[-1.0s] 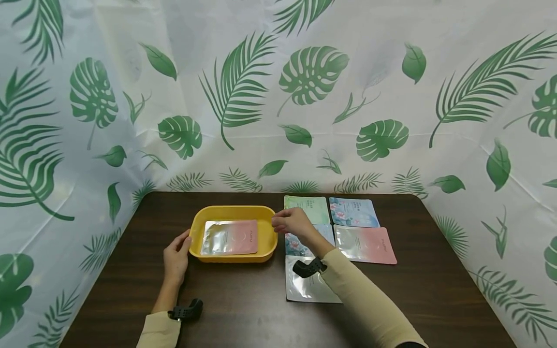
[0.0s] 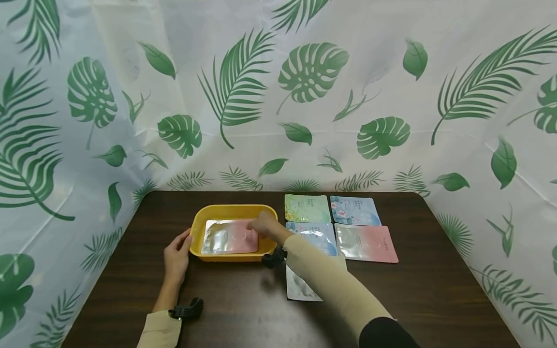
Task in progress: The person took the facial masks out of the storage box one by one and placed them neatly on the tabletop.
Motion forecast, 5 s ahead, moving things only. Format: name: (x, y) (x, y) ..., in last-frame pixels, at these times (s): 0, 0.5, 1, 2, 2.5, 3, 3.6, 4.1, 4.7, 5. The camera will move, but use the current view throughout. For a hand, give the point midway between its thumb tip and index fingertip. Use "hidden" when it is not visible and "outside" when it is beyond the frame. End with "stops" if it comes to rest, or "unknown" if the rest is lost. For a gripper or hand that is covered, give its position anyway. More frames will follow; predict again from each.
pink and silver facial mask packet: (230, 237) (230, 237) (227, 237) (226, 235) (227, 231) (235, 226) (248, 217) (270, 216) (299, 229) (315, 243)
right hand: (260, 228) (261, 233) (261, 232) (258, 231) (258, 223) (267, 217) (282, 209) (304, 210) (334, 223) (350, 237)

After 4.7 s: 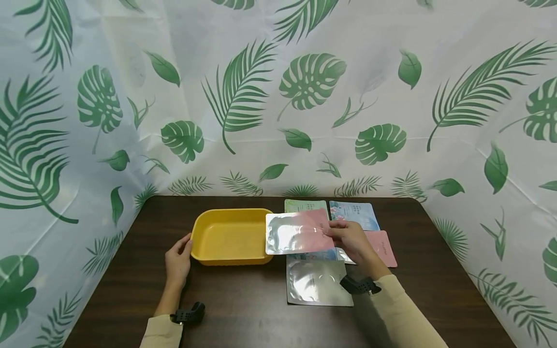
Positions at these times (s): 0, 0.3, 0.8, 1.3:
pink and silver facial mask packet: (298, 232) (315, 246) (352, 263) (375, 278)
right hand: (333, 227) (349, 240) (385, 258) (403, 276)

